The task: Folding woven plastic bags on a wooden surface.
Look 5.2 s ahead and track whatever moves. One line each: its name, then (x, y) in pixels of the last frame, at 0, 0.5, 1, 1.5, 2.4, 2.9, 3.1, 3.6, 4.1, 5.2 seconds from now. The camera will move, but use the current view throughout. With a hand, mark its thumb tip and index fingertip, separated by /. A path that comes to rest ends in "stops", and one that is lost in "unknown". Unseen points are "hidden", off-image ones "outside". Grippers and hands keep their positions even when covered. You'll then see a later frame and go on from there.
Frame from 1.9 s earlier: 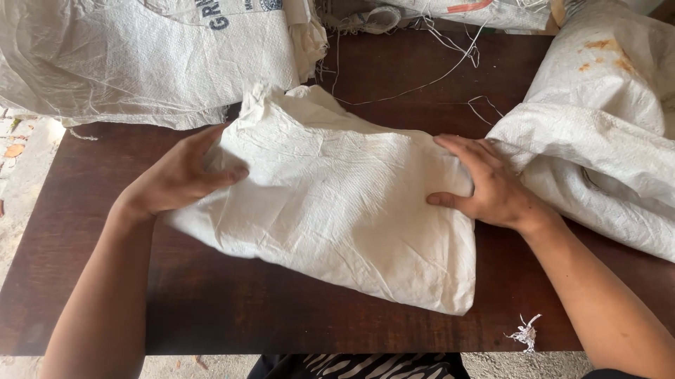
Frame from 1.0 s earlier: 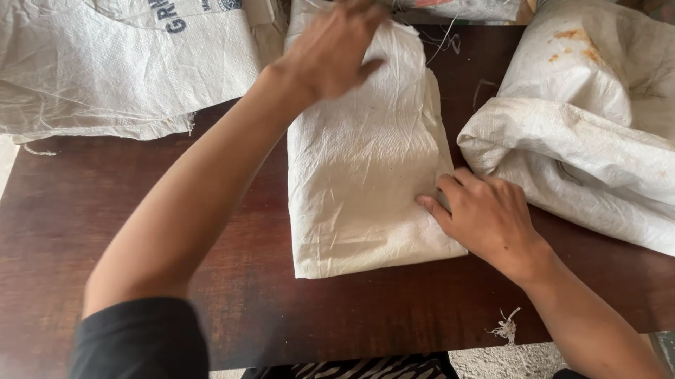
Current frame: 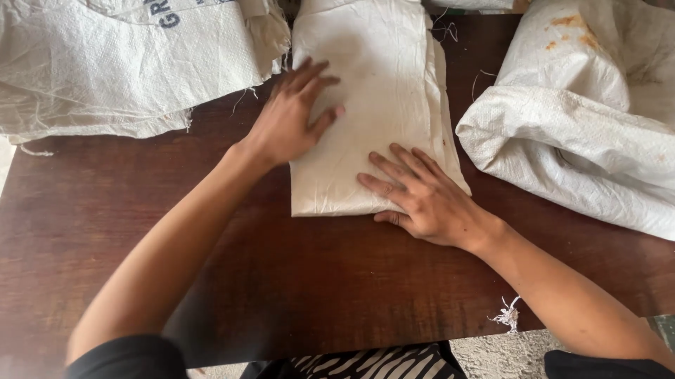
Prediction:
left hand: (339, 115)/(336, 81) (307, 218)/(334, 185) (302, 205)/(327, 178) (295, 217)/(322, 176) (271, 187)/(303, 160) (288, 217)/(302, 197) (294, 216)/(303, 196) (287, 219)/(305, 184) (283, 202)/(284, 191) (287, 192)/(295, 180)
right hand: (375, 225)/(356, 175) (404, 214)/(387, 187) (431, 186)/(400, 183) (421, 220)/(406, 202) (422, 190)/(420, 189) (425, 221)/(423, 202) (425, 224)/(417, 204) (417, 215)/(403, 202) (412, 223)/(422, 206) (421, 188)/(415, 175)

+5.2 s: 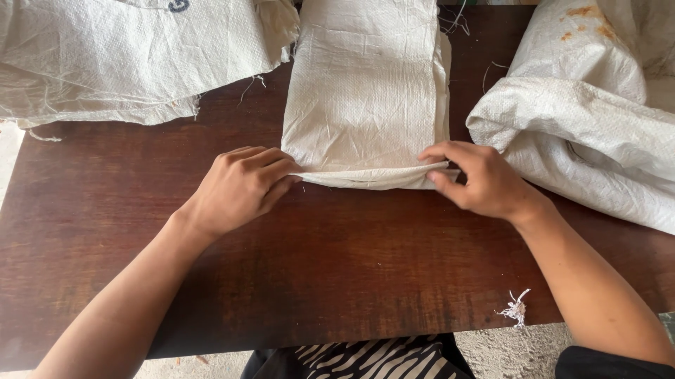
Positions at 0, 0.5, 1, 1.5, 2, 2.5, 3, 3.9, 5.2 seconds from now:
left hand: (291, 183)/(299, 169) (293, 177)/(301, 169) (326, 196)/(335, 181) (320, 178)/(313, 162) (311, 190)/(315, 175) (306, 186)/(315, 166) (298, 156)/(291, 146) (292, 147)/(278, 135) (297, 149)/(280, 134)
right hand: (428, 177)/(422, 165) (396, 186)/(381, 173) (397, 191)/(392, 185) (409, 191)/(403, 188) (407, 187)/(403, 183) (399, 193)/(405, 181) (413, 159)/(405, 164) (404, 166)/(403, 159) (417, 155)/(403, 153)

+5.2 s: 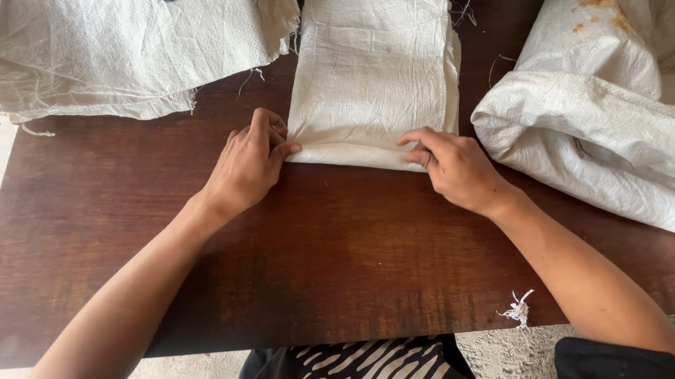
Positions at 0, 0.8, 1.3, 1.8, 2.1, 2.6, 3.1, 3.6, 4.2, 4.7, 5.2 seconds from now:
left hand: (296, 144)/(279, 129) (294, 161)/(296, 140) (297, 144)/(292, 135) (301, 149)/(297, 133) (300, 147)/(294, 142) (298, 148)/(283, 142) (298, 148)/(289, 148) (300, 135)/(281, 142) (300, 146)/(290, 140) (295, 139)/(278, 151) (307, 139)/(284, 133)
right hand: (418, 151)/(405, 149) (399, 175)/(400, 155) (404, 165)/(401, 154) (411, 151)/(403, 146) (409, 151)/(401, 144) (404, 165)/(401, 154) (406, 153)/(402, 146) (397, 173)/(397, 146) (411, 141)/(410, 136) (418, 171)/(408, 143) (434, 153)/(421, 144)

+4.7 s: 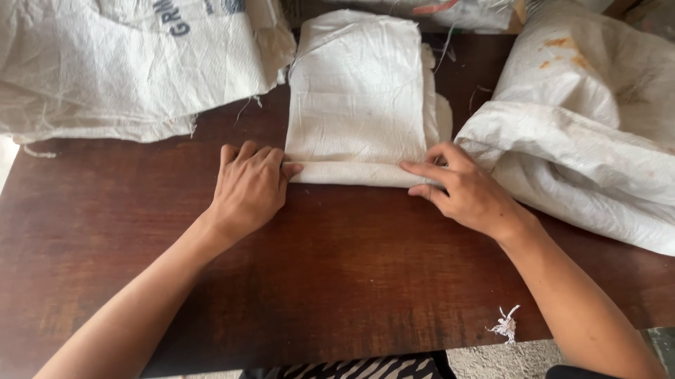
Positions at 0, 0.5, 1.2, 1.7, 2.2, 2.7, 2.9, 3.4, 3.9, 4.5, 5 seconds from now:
folded white woven plastic bag: (361, 105) (364, 111) (360, 106) (359, 117) (359, 120) (358, 120) (360, 121) (362, 127) stops
left hand: (294, 162)/(277, 174) (305, 163)/(283, 157) (298, 179)/(291, 156) (293, 171)/(279, 161) (291, 173)/(278, 167) (285, 166)/(274, 160) (297, 191)/(278, 155) (295, 194)/(286, 166) (293, 183)/(283, 171) (288, 167)/(284, 156) (296, 184)/(289, 151)
right hand: (412, 194)/(402, 168) (427, 177)/(414, 169) (412, 178)/(416, 167) (412, 181)/(413, 165) (413, 185)/(411, 175) (409, 202)/(409, 174) (417, 190)/(415, 169) (418, 177)/(417, 162) (412, 200)/(417, 166) (411, 188)/(414, 162) (411, 186)/(414, 162)

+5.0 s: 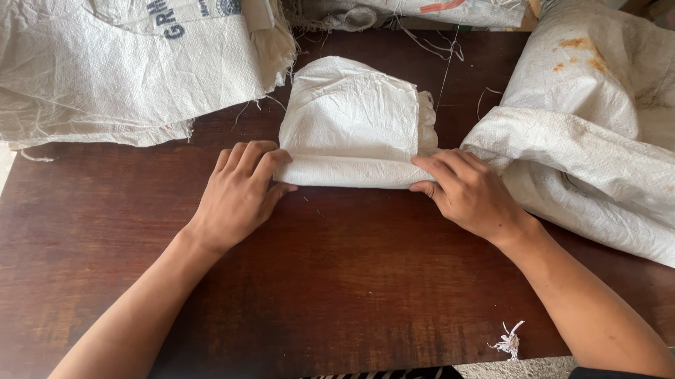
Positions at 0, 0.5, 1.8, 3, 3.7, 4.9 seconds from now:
folded white woven plastic bag: (355, 131) (355, 145) (348, 162) (351, 168) (349, 172) (350, 185)
left hand: (293, 188)/(285, 155) (291, 183)/(285, 159) (286, 168)/(279, 170) (300, 197)/(284, 148) (301, 202)/(280, 160) (304, 199)/(295, 164)
right hand: (411, 188)/(414, 163) (415, 178)/(414, 162) (402, 203)/(405, 169) (402, 198)/(408, 174) (396, 207)/(399, 167) (399, 219)/(398, 165)

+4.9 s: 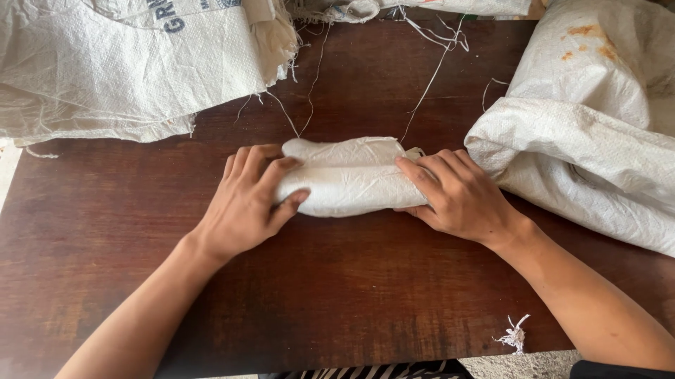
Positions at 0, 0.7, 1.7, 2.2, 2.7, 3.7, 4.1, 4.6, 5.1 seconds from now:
folded white woven plastic bag: (351, 180) (353, 181) (354, 195) (357, 197) (353, 202) (354, 204) (355, 205) (355, 209) (353, 211)
left hand: (306, 194)/(296, 160) (319, 199)/(317, 161) (320, 229)/(313, 170) (326, 229)/(311, 178) (327, 231)/(305, 188) (319, 235)/(310, 178) (321, 233)/(308, 177) (325, 235)/(308, 188) (323, 240)/(308, 189)
right hand: (401, 214)/(400, 160) (392, 217)/(396, 162) (390, 232)/(387, 176) (391, 232)/(383, 174) (386, 237)/(367, 189) (394, 234)/(369, 188) (392, 235)/(368, 185) (387, 241)/(370, 187) (387, 247)/(371, 188)

